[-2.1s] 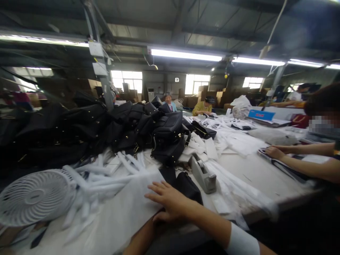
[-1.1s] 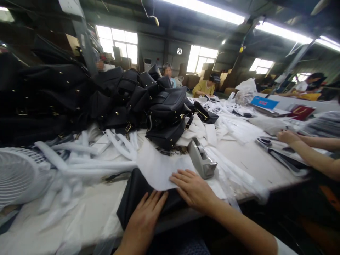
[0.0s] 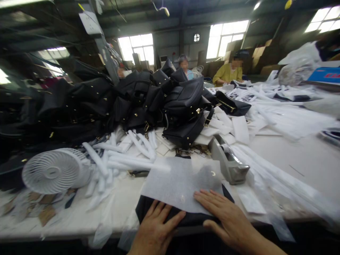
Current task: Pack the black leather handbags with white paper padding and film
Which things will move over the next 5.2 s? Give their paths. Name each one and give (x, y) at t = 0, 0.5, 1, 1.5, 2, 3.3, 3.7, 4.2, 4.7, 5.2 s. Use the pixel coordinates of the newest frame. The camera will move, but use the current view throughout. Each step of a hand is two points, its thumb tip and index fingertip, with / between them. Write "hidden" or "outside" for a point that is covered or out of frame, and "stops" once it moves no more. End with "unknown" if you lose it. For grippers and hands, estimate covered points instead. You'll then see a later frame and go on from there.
white foam padding sheet: (182, 183) (179, 173) (168, 191) (171, 192) (175, 188) (174, 192) (174, 190) (176, 189) stops
black leather handbag with gold clasp: (181, 209) (184, 200) (178, 199) stops
left hand: (168, 225)/(185, 212) (171, 228)/(184, 211) (173, 230)/(181, 213) (171, 230)/(178, 219) (171, 239)/(177, 227) (179, 208)/(184, 192) (178, 208)/(182, 191) (179, 205)/(185, 189) (178, 207)/(183, 196) (179, 206)/(183, 197)
right hand: (205, 226)/(194, 198) (209, 185)/(191, 178) (207, 215)/(179, 203) (209, 221)/(182, 207) (210, 224)/(184, 208) (195, 205)/(191, 196) (188, 207)/(184, 183) (189, 203)/(183, 185) (193, 210)/(185, 196) (193, 210)/(186, 197)

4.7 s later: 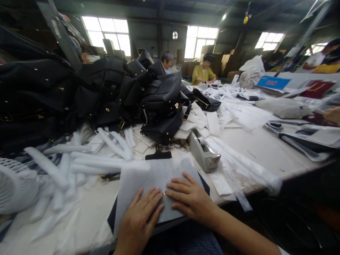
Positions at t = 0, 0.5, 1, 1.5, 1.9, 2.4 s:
right hand: (173, 206)/(166, 193) (173, 206)/(167, 194) (172, 205)/(166, 195) (172, 204)/(163, 193) (171, 204)/(162, 191) (171, 205)/(162, 186)

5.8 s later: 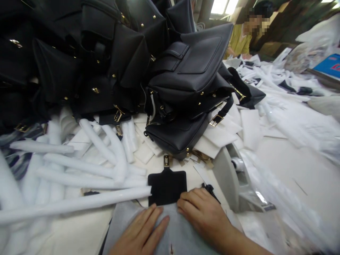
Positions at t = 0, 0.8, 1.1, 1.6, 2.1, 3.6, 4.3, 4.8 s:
white foam padding sheet: (171, 230) outside outside outside outside outside outside outside
black leather handbag with gold clasp: (169, 223) (168, 252) (167, 253) (169, 248) outside outside (167, 254) outside
left hand: (158, 245)/(169, 223) outside/(173, 235) outside/(171, 243) outside/(174, 245) outside/(173, 247) outside outside outside
right hand: (181, 210)/(178, 208) outside/(174, 234) outside/(175, 239) (179, 208)/(175, 186) (170, 228)/(165, 220) outside outside outside

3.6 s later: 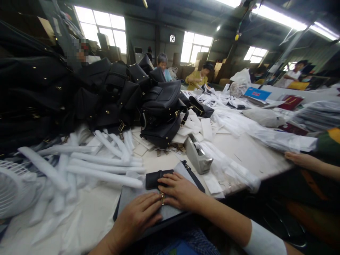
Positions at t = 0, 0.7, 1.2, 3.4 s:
white foam padding sheet: (157, 198) (156, 196) (154, 199) (165, 192)
black leather handbag with gold clasp: (160, 193) (160, 192) (159, 195) (165, 187)
left hand: (159, 214)/(165, 201) (159, 214)/(166, 203) (159, 214)/(166, 204) (151, 203)/(169, 195)
right hand: (163, 203)/(158, 190) (164, 196)/(160, 196) (164, 200)/(163, 199) (180, 192)/(177, 176)

